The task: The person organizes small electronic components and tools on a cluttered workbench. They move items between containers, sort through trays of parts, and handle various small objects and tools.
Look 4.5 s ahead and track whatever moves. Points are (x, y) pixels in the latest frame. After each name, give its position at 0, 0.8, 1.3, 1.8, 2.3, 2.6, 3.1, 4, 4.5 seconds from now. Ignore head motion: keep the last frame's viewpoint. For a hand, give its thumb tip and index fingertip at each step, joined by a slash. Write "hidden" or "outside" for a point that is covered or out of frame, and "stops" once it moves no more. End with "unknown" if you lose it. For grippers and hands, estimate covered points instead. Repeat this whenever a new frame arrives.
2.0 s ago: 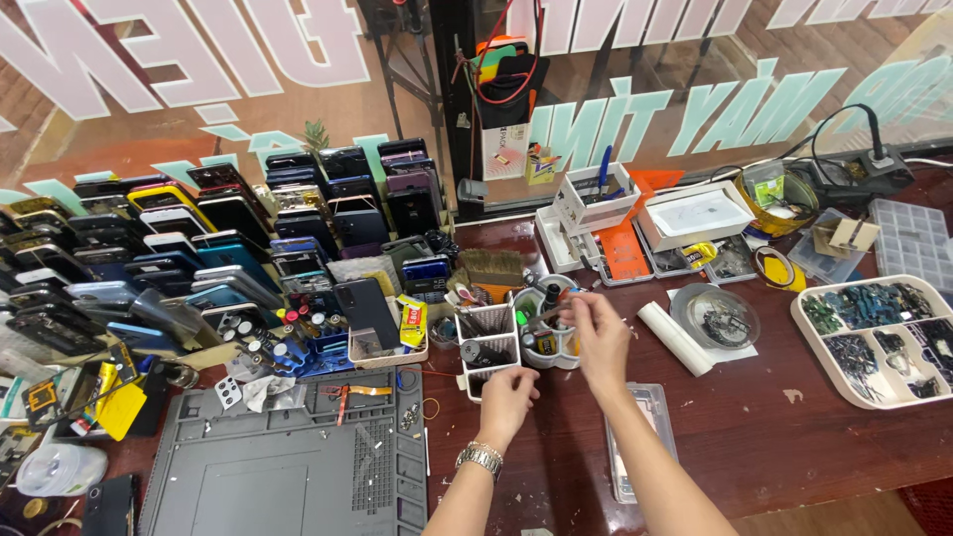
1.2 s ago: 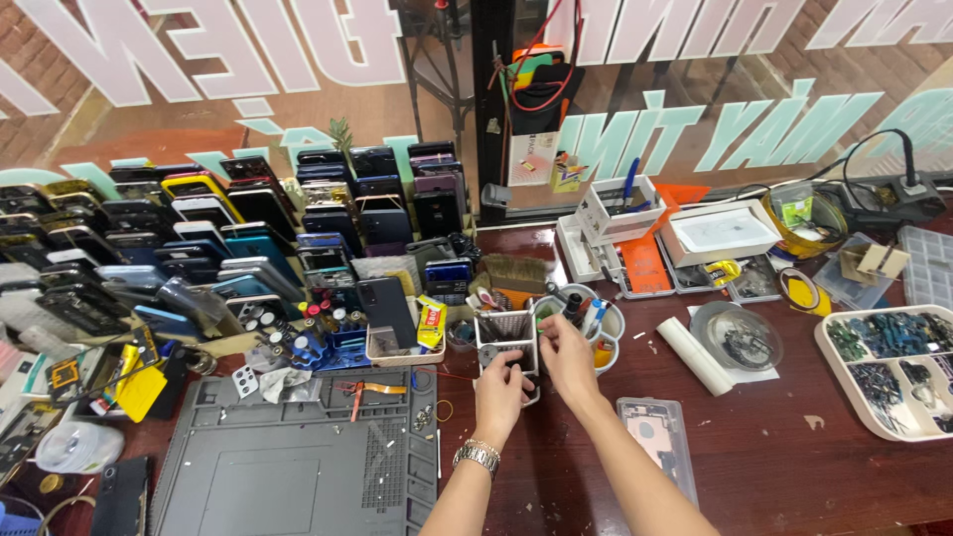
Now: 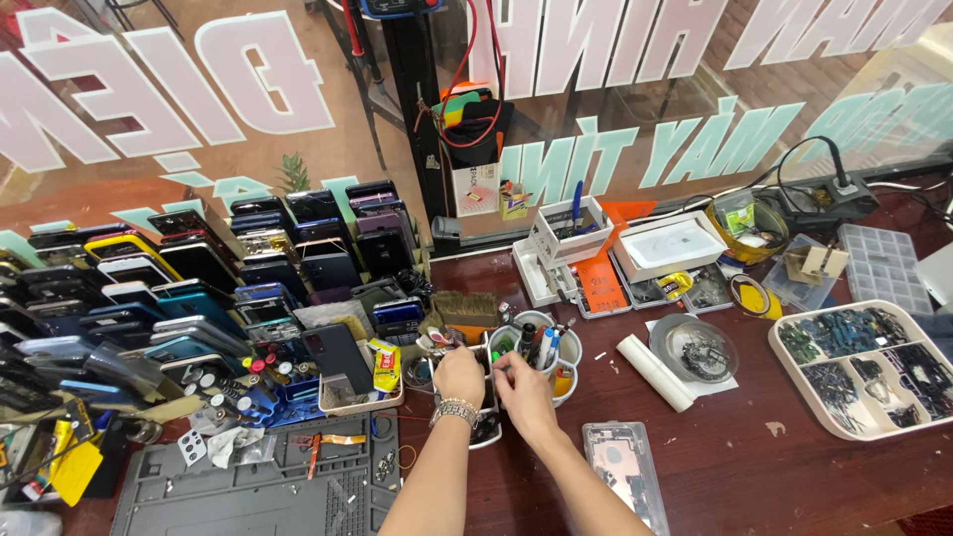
left hand: (474, 362)/(469, 364) (541, 367)/(542, 357) (563, 385)/(565, 371) (507, 427)/(514, 422) (371, 498)/(375, 492) (371, 510)/(375, 504) (378, 498)/(383, 492) (435, 499)/(437, 491) (479, 504)/(480, 496)
right hand: (496, 374)/(499, 370) (600, 334)/(600, 330) (587, 347)/(588, 337) (524, 421)/(523, 432) (432, 493)/(436, 483) (409, 500)/(418, 493) (416, 471)/(418, 457) (494, 498)/(503, 490) (526, 464)/(539, 457)

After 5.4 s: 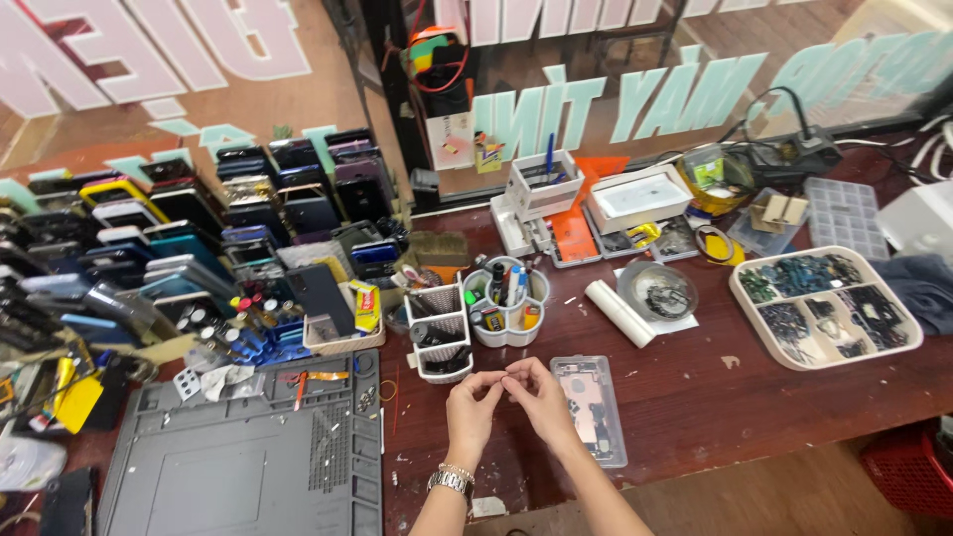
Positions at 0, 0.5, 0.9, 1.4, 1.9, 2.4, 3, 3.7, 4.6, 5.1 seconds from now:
left hand: (498, 384)/(502, 377) (579, 336)/(585, 331) (657, 319)/(662, 314) (761, 329)/(761, 323) (847, 326)/(844, 320) (885, 323)/(877, 307) (857, 310)/(861, 312) (745, 344)/(746, 339) (505, 364)/(508, 355) (436, 375)/(436, 368)
right hand: (507, 382)/(509, 375) (597, 341)/(597, 321) (677, 325)/(675, 316) (786, 328)/(778, 324) (887, 342)/(882, 343) (901, 322)/(899, 326) (887, 303)/(885, 309) (760, 328)/(753, 331) (513, 354)/(507, 347) (446, 367)/(446, 371)

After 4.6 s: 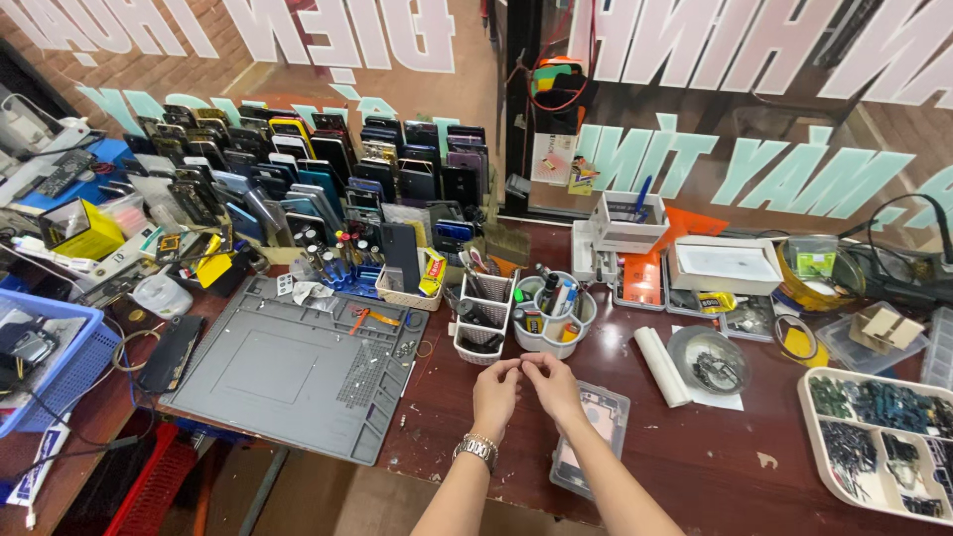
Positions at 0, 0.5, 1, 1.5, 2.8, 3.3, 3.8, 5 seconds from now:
clear plastic case with pink phone housing: (591, 439) (591, 439) (591, 439) (591, 439) (531, 436) (387, 383) (272, 364) (117, 497)
left hand: (516, 368)/(522, 363) (454, 354)/(457, 349) (378, 350)/(382, 346) (378, 354)/(386, 350) (504, 428)/(512, 426) (358, 381)/(367, 381) (240, 367)/(250, 366) (68, 521)/(88, 518)
right hand: (527, 364)/(525, 357) (467, 352)/(465, 356) (391, 338)/(390, 337) (388, 349)/(391, 345) (546, 460)/(558, 440) (403, 390)/(412, 380) (289, 364)/(301, 356) (149, 478)/(156, 471)

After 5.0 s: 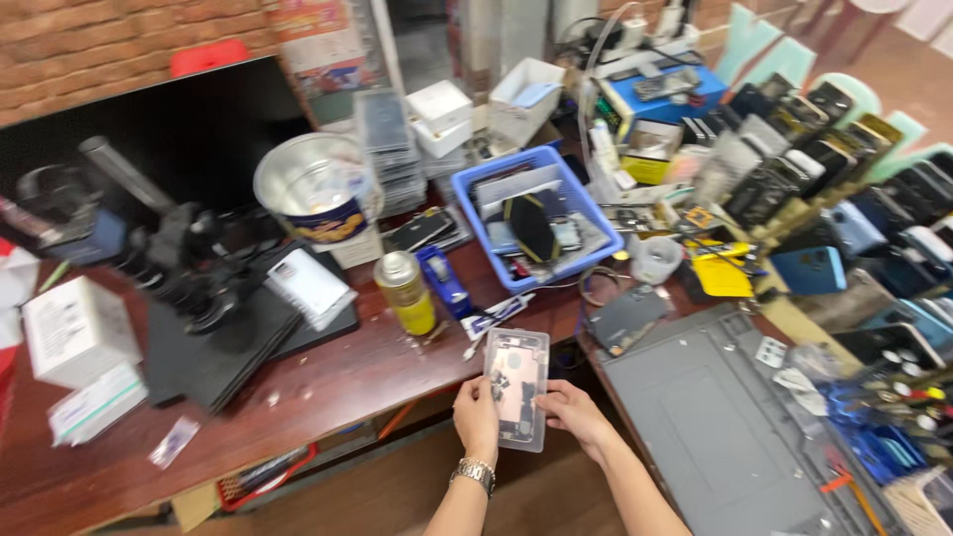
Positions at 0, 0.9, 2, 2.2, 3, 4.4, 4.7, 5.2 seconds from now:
clear plastic case with pink phone housing: (515, 389) (355, 354) hidden hidden hidden hidden hidden hidden
left hand: (487, 378)/(488, 381) (385, 384)/(369, 371) (695, 456)/(705, 457) (769, 529)/(777, 530) outside outside outside outside
right hand: (541, 398)/(538, 388) (419, 386)/(430, 354) (718, 490)/(715, 474) outside outside outside outside outside

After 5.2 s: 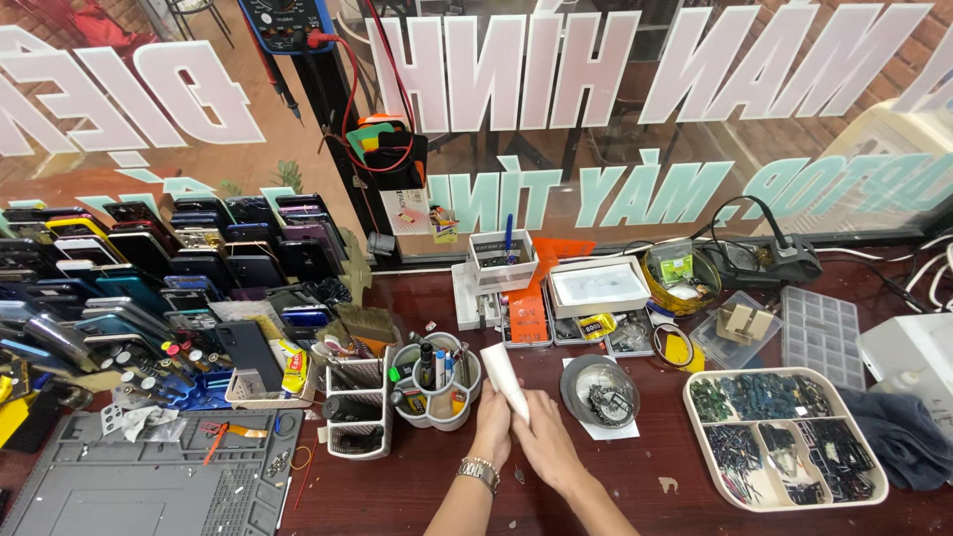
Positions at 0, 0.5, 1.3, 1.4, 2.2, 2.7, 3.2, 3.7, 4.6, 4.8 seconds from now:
pair of white rolls: (508, 387) (527, 394) (456, 391) (443, 391) (446, 397) (446, 397) (446, 397) hidden hidden hidden
white box holding blue-handled pliers: (502, 259) (502, 259) (502, 259) (502, 259) (502, 259) (502, 259) (502, 259) (507, 261) (484, 275) (450, 276)
left hand: (503, 386)/(508, 374) (528, 393)/(519, 385) (399, 376)/(410, 371) (398, 380)/(408, 375) (560, 391)/(550, 380) (565, 371)/(552, 369) (501, 301)/(490, 300) (483, 281)/(475, 273) (465, 297)/(448, 283) (437, 299)/(416, 289)
right hand: (517, 418)/(518, 396) (533, 428)/(539, 381) (451, 403)/(458, 382) (445, 406)/(451, 381) (605, 380)/(616, 364) (599, 374)/(610, 366) (548, 296)/(550, 291) (534, 277)/(538, 273) (521, 268)/(524, 258) (472, 287)/(474, 277)

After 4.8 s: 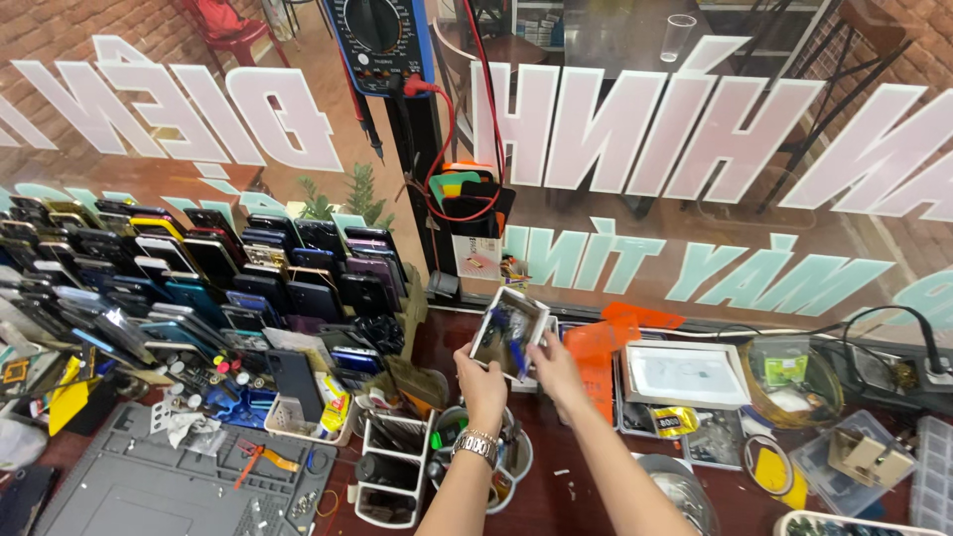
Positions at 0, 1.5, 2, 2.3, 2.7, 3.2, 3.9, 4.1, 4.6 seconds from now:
white box holding blue-handled pliers: (509, 337) (461, 327) stops
orange plastic sheet: (593, 372) (593, 372) (588, 366) (573, 361) (573, 358) (584, 352) (581, 347) (594, 336) (584, 373)
orange plastic sheet: (643, 317) (643, 317) (643, 317) (643, 317) (643, 317) (643, 317) (632, 304) (605, 329) (584, 365)
left hand: (492, 361)/(470, 345) (542, 372)/(535, 360) (582, 428)/(558, 401) (567, 411)/(557, 399) (566, 386)/(547, 375) (550, 343)/(560, 350) (570, 343)/(570, 337) (568, 337)/(572, 327) (571, 380)/(557, 356)
right hand: (531, 349)/(535, 334) (562, 377)/(569, 361) (601, 423)/(614, 402) (590, 400)/(599, 382) (585, 359)/(591, 343) (610, 351)/(616, 332) (641, 306)/(643, 302) (626, 302)/(628, 302) (589, 382)/(587, 364)

